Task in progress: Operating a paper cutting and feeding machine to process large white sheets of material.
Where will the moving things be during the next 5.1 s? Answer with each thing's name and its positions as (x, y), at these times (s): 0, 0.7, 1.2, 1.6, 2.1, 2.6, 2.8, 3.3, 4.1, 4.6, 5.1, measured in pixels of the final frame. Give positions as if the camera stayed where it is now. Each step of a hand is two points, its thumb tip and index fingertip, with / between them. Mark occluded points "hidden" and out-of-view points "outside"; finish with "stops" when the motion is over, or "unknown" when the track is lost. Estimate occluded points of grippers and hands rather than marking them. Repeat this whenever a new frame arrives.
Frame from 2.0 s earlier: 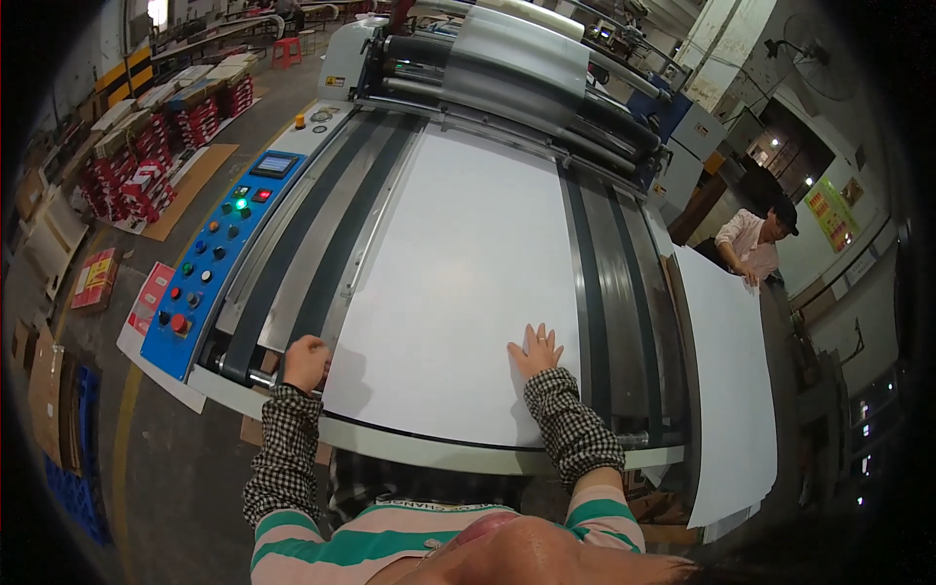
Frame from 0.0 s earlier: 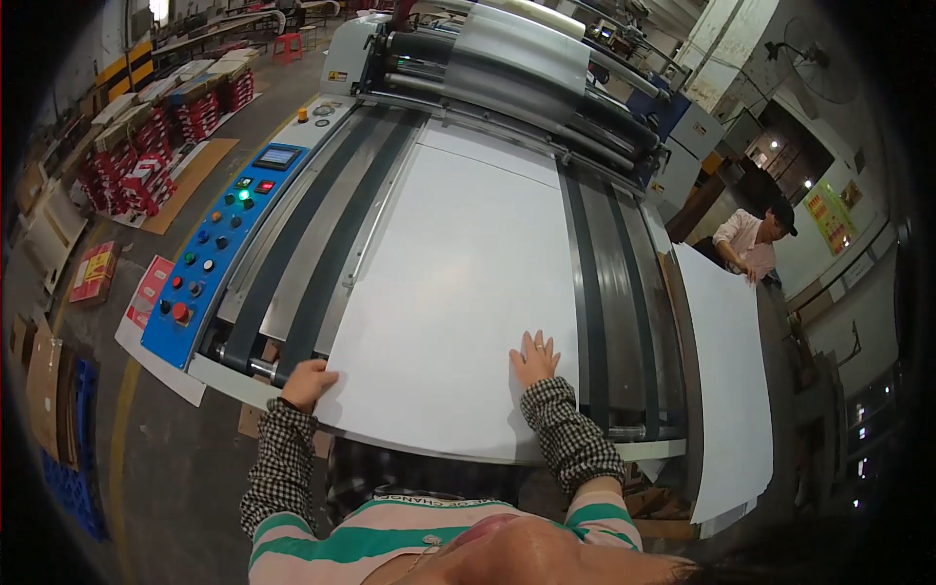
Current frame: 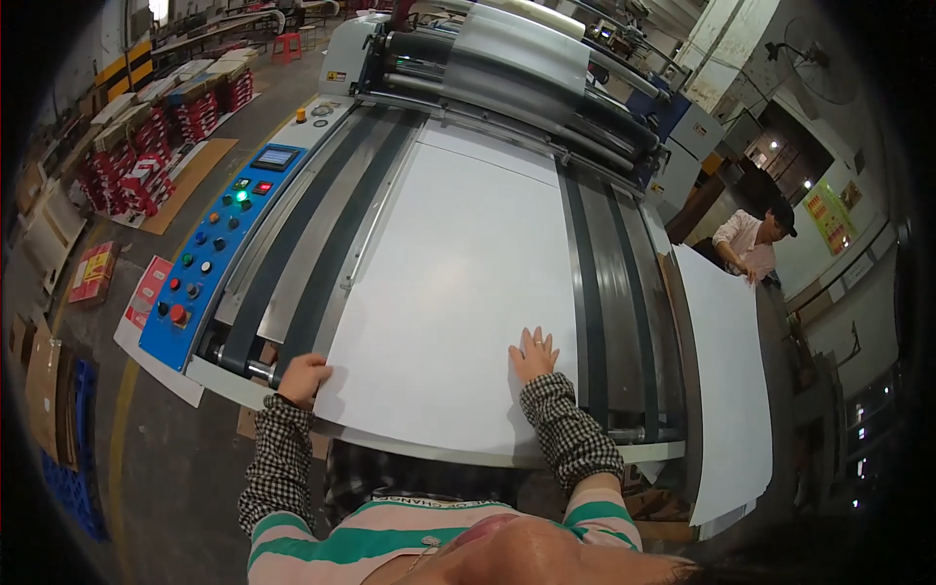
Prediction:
large white sheet: (461, 281) (506, 203) (501, 185) (501, 185) (501, 185) hidden hidden hidden hidden hidden hidden
large white sheet: (728, 377) (728, 377) (592, 390) (473, 344) (461, 282) (492, 230) (488, 217) (493, 191) (493, 191) hidden hidden
large white sheet: hidden hidden (731, 376) (731, 376) (731, 376) (731, 376) (731, 376) (601, 369) (468, 295) (480, 238) (495, 205)
left hand: (331, 371)/(332, 364) (451, 300)/(432, 273) (473, 420)/(473, 408) (346, 421)/(351, 412) (336, 362)/(336, 357) (446, 332)/(432, 298) (445, 317)/(427, 293) (450, 415)/(453, 408) (342, 384)/(345, 383) (439, 355)/(427, 319) (479, 357)/(472, 334)
right hand: (513, 349)/(528, 330) (693, 424)/(720, 416) (506, 372)/(504, 375) (525, 403)/(539, 388) (509, 347)/(522, 330) (619, 344)/(628, 334) (697, 438)/(715, 430) (498, 356)/(495, 359) (511, 375)/(529, 357) (533, 311)/(539, 299) (662, 438)/(675, 437)

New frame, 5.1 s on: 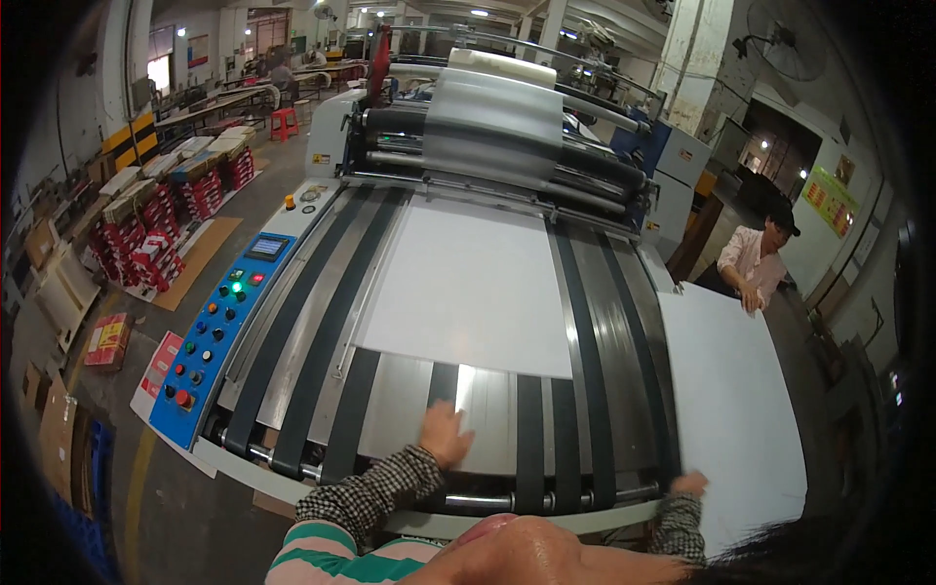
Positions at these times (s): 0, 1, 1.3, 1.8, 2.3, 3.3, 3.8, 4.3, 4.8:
large white sheet: (739, 412) (443, 390) (441, 347) (477, 296) (477, 296) hidden hidden hidden hidden
large white sheet: hidden (738, 410) (738, 410) (738, 410) (647, 441) (441, 356) (450, 301) (483, 275) (483, 275)
large white sheet: hidden hidden hidden hidden hidden (739, 405) (739, 405) (724, 415) (501, 420)
left hand: (471, 433)/(462, 411) (340, 482)/(346, 478) (334, 432)/(330, 428) (320, 419)/(314, 419) (502, 501)/(493, 491) (339, 457)/(340, 456) (343, 402)/(331, 398) (411, 434)/(402, 424) (377, 476)/(378, 467)
right hand: (679, 481)/(693, 477) (507, 458)/(523, 435) (501, 411)/(517, 391) (711, 460)/(733, 443) (545, 431)/(543, 435) (500, 431)/(516, 409) (548, 382)/(550, 374) (643, 471)/(649, 471) (514, 436)/(520, 431)

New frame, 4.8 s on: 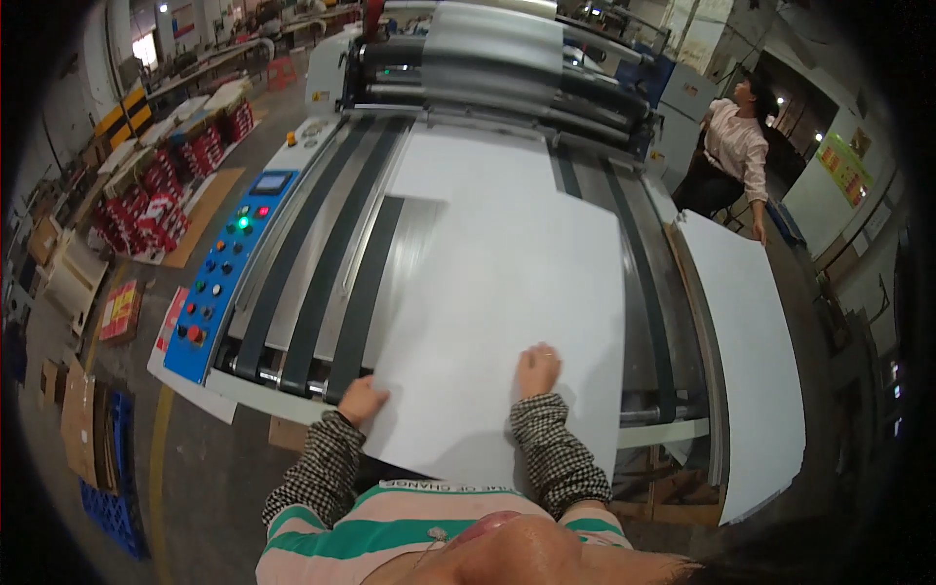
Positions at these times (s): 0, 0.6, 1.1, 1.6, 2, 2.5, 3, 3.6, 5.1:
large white sheet: (505, 329) (443, 275) (461, 205) (476, 175) (476, 175) hidden hidden hidden hidden
large white sheet: (753, 358) (753, 358) (753, 358) (741, 356) (550, 349) (458, 292) (463, 246) (473, 204) hidden
large white sheet: hidden hidden hidden hidden (753, 354) (753, 354) (753, 354) (737, 351) (460, 240)
left hand: (387, 395)/(389, 387) (353, 378)/(355, 378) (442, 336)/(426, 310) (496, 367)/(490, 349) (419, 408)/(421, 400) (353, 407)/(357, 402) (345, 325)/(336, 319) (425, 352)/(419, 345) (342, 320)/(333, 315)
right hand: (522, 356)/(528, 352) (509, 353)/(525, 332) (557, 301)/(560, 291) (669, 398)/(673, 399) (489, 355)/(487, 354) (513, 376)/(528, 357) (507, 307)/(518, 293) (679, 409)/(687, 409) (509, 309)/(522, 294)

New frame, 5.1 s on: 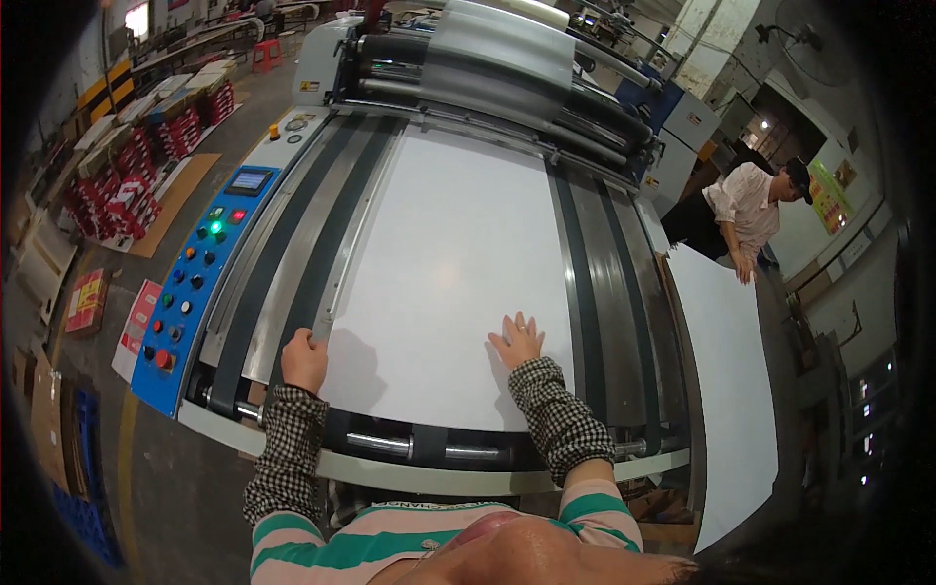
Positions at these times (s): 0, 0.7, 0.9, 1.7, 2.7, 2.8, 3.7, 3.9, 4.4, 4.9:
large white sheet: (461, 271) (483, 226) (483, 226) hidden hidden hidden hidden hidden hidden hidden
large white sheet: (730, 383) (701, 384) (615, 410) (447, 323) (475, 227) (475, 227) hidden hidden hidden hidden
large white sheet: hidden hidden (740, 406) (740, 406) (718, 391) (702, 395) (441, 374) (436, 323) (486, 246) (486, 246)
large white sheet: hidden hidden hidden hidden hidden hidden (728, 384) (728, 384) (728, 384) (676, 406)
left hand: (321, 345)/(310, 338) (421, 390)/(415, 383) (478, 446)/(476, 433) (331, 428)/(333, 422) (372, 373)/(368, 370) (444, 405)/(440, 396) (328, 468)/(332, 457) (325, 428)/(330, 421) (302, 362)/(301, 362) (471, 436)/(468, 428)
right hand: (497, 336)/(510, 319) (620, 426)/(627, 425) (522, 381)/(520, 385) (498, 396)/(516, 374) (659, 450)/(668, 449) (608, 422)/(616, 424) (504, 409)/(521, 388) unknown

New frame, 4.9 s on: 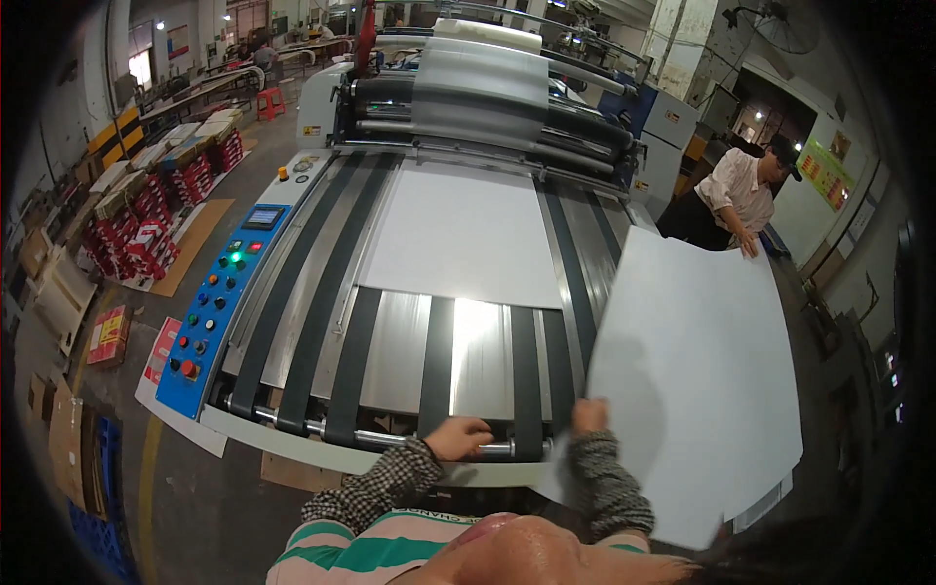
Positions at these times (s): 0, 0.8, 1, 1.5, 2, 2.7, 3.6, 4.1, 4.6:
large white sheet: (680, 388) (435, 339) (423, 321) (448, 252) (458, 216) (458, 216) hidden hidden hidden
large white sheet: hidden (737, 363) (737, 363) (737, 363) (723, 368) (464, 368) (469, 236) stops
large white sheet: hidden hidden hidden hidden hidden (737, 361) (737, 361) (723, 368) (534, 378)
left hand: (478, 433)/(475, 428) (340, 459)/(344, 451) (339, 438)/(342, 432) (375, 358)/(368, 349) (402, 389)/(398, 383) (353, 446)/(356, 436) (314, 358)/(307, 357) (425, 385)/(421, 381) (396, 434)/(400, 427)
right hand: (579, 405)/(581, 409) (508, 412)/(521, 390) (502, 394)/(515, 372) (517, 324)/(524, 311) (669, 433)/(684, 428) (525, 415)/(539, 400) (560, 342)/(561, 337) (653, 419)/(657, 419) (512, 391)/(512, 390)

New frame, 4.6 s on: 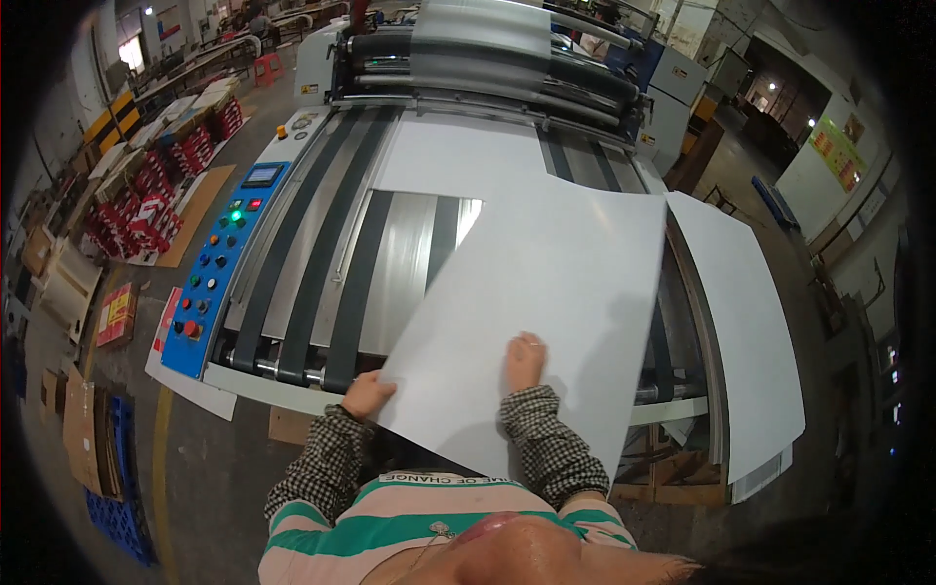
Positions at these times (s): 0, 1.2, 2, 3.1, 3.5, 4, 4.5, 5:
large white sheet: (534, 329) (456, 211) (461, 165) hidden hidden hidden hidden hidden
large white sheet: (749, 325) (749, 325) (602, 335) (453, 228) (453, 175) (446, 145) (446, 145) hidden
large white sheet: hidden hidden (746, 320) (746, 320) (746, 320) (635, 344) (459, 305) (450, 247)
left hand: (396, 387)/(400, 381) (433, 324)/(417, 296) (473, 398)/(471, 386) (341, 328)/(334, 319) (444, 288)/(421, 264) (511, 389)/(508, 372) (349, 409)/(353, 402) (333, 354)/(334, 351)
right hand: (513, 343)/(513, 343) (540, 273)/(546, 262) (508, 341)/(509, 337) (501, 289)/(514, 271) (715, 359)/(729, 355) (545, 345)/(544, 348) (520, 366)/(535, 348) (497, 312)/(513, 292)

